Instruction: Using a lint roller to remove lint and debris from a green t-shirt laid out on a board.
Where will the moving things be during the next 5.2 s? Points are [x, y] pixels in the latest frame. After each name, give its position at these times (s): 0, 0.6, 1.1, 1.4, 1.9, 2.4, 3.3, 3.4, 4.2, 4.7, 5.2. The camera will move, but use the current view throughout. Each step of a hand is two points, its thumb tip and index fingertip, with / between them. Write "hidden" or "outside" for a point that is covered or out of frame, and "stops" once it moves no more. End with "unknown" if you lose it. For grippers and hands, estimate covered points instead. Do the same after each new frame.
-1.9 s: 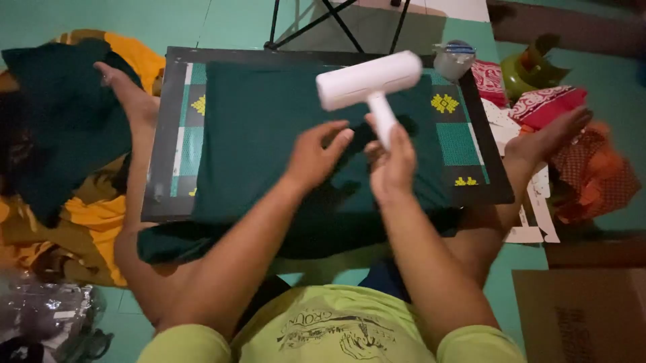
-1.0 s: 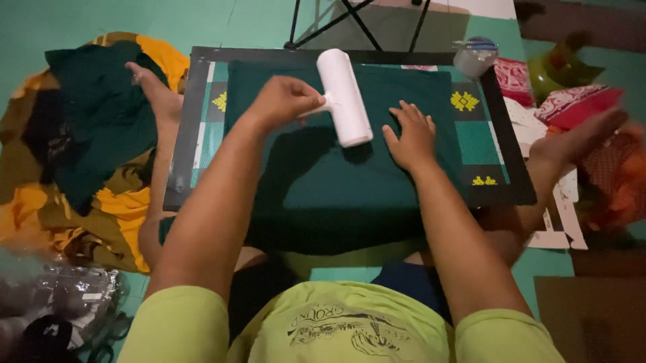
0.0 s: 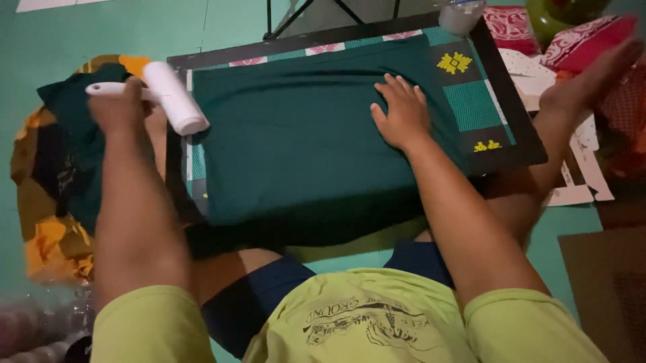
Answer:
white lint roller: [170, 98] [224, 93] [245, 76] [276, 117] [197, 121] [288, 123] [302, 138] [292, 140] [273, 151] [216, 187] [280, 161]
left hand: [135, 81]/[126, 87] [189, 68]/[164, 86] [209, 59]/[207, 64] [245, 98]/[244, 108] [161, 108]/[110, 89] [260, 102]/[256, 111] [279, 119]/[277, 130] [260, 124]/[261, 133] [234, 140]/[241, 143] [176, 175]/[175, 184] [244, 149]/[246, 151]
right hand: [376, 108]/[380, 87] [375, 106]/[385, 82] [374, 103]/[389, 73] stops

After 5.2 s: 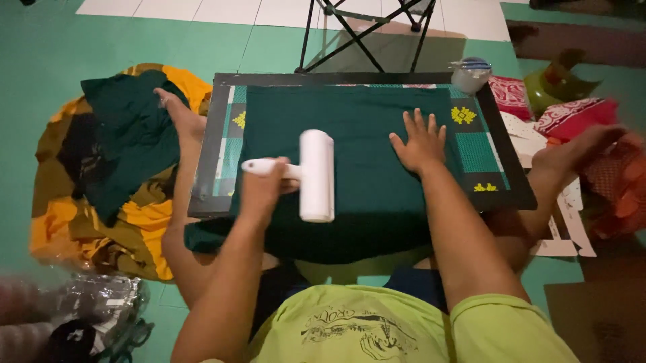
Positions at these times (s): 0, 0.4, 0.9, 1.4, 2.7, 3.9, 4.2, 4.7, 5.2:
white lint roller: [310, 174] [255, 178] [287, 131] [283, 89] [237, 161] [324, 176] [286, 174] [282, 169] [326, 180]
dark green t-shirt: [341, 173] [341, 173] [341, 173] [347, 159] [354, 175] stops
left hand: [281, 159]/[281, 162] [235, 163]/[224, 172] [249, 124]/[258, 131] [248, 83]/[252, 91] [198, 151]/[200, 156] [303, 160]/[302, 171] [258, 155]/[260, 169] [256, 154]/[257, 162] [298, 163]/[299, 170]
right hand: [393, 135]/[407, 115] [395, 134]/[410, 116] [393, 127]/[406, 108] [392, 115]/[403, 98] [408, 177]/[423, 151] stops

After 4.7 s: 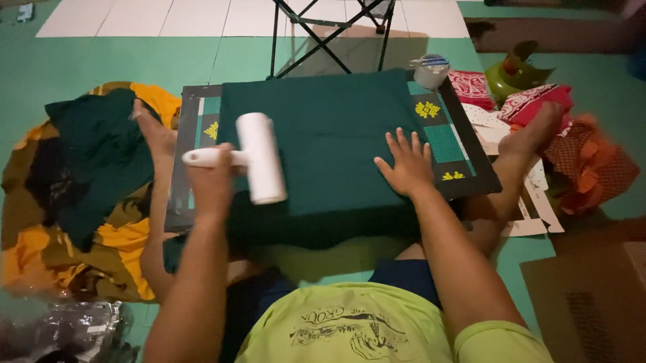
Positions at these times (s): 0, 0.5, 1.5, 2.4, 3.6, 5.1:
white lint roller: [254, 158] [300, 169] [244, 158] [233, 134] [267, 153] [210, 112]
left hand: [228, 146]/[229, 154] [271, 154]/[273, 162] [206, 149]/[208, 156] [204, 119]/[191, 127] [234, 143]/[238, 148] [191, 96]/[140, 101]
right hand: [376, 159]/[390, 137] [378, 159]/[391, 137] [378, 159]/[390, 138] [378, 160]/[389, 138] [388, 166]/[400, 142] [369, 172]/[373, 150]

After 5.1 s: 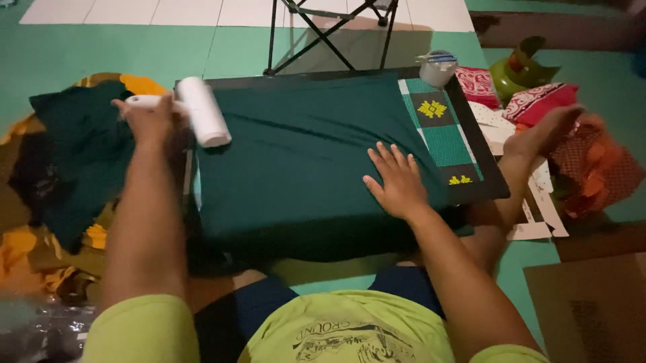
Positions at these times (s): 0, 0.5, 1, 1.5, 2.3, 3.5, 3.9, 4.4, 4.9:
white lint roller: [197, 111] [271, 137] [181, 132] [355, 148] [330, 167] [338, 172] stops
left hand: [175, 95]/[119, 100] [235, 129]/[244, 135] [136, 126]/[134, 127] [345, 203]/[346, 187] [297, 161]/[299, 154] [313, 164]/[307, 152] [310, 163]/[304, 148] [309, 161]/[301, 149] [304, 158]/[302, 150]
right hand: [367, 178]/[370, 153] [364, 177]/[369, 149] [374, 175]/[384, 146] [368, 172]/[350, 167] [381, 155]/[377, 138] [366, 162]/[367, 148] [367, 160]/[370, 145] [368, 158]/[371, 142] [371, 156]/[367, 145]

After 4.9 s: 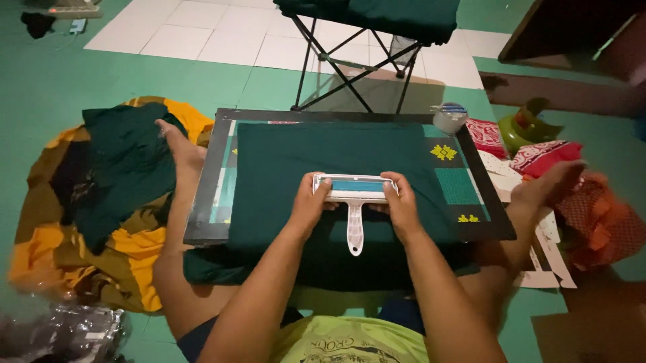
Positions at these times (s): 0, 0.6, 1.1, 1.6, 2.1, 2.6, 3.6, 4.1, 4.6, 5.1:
white lint roller: [355, 194] [354, 194] [355, 186] [361, 185] [362, 182] [361, 185] [440, 149] [478, 167] [473, 147] [473, 147]
dark green t-shirt: [333, 210] [333, 210] [333, 210] [333, 210] [333, 210] [333, 210] [333, 210] [333, 210] [354, 183] [346, 200]
left hand: [326, 180]/[324, 174] [331, 182]/[326, 177] [333, 183]/[325, 169] [119, 167]/[128, 163] [230, 127]/[179, 116] [201, 112]/[143, 84] [289, 163]/[266, 138] [268, 148]/[245, 128] [258, 150]/[250, 146] [262, 204]/[256, 193]
right hand: [386, 183]/[382, 174] [383, 184]/[382, 172] [385, 185]/[389, 168] [385, 189]/[391, 170] [387, 182]/[396, 167] [386, 189]/[396, 172] [468, 156]/[478, 146] [500, 160]/[500, 164] [410, 162]/[403, 131] [400, 200]/[399, 168]

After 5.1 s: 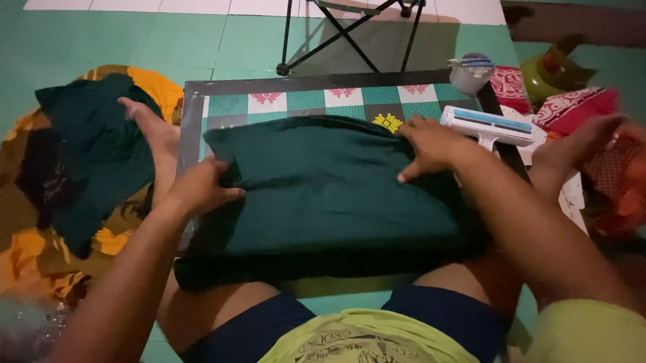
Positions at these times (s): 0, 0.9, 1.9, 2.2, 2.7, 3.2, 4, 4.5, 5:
dark green t-shirt: [328, 197] [324, 208] [316, 183] [311, 179] [314, 83] [307, 140] [320, 212] [321, 212] [301, 229]
left hand: [238, 193]/[231, 178] [242, 173]/[240, 174] [223, 196]/[225, 187] [248, 145]/[242, 122] [192, 75]/[194, 68] [230, 172]/[219, 173] [246, 229]/[247, 228] [222, 215]/[225, 212] [239, 195]/[246, 186]
right hand: [398, 177]/[397, 136] [402, 178]/[407, 177] [399, 192]/[400, 195] [374, 116]/[368, 90] [435, 54]/[429, 37] [399, 157]/[402, 162] [410, 217]/[415, 213] [439, 173]/[437, 176] [373, 221]/[362, 215]

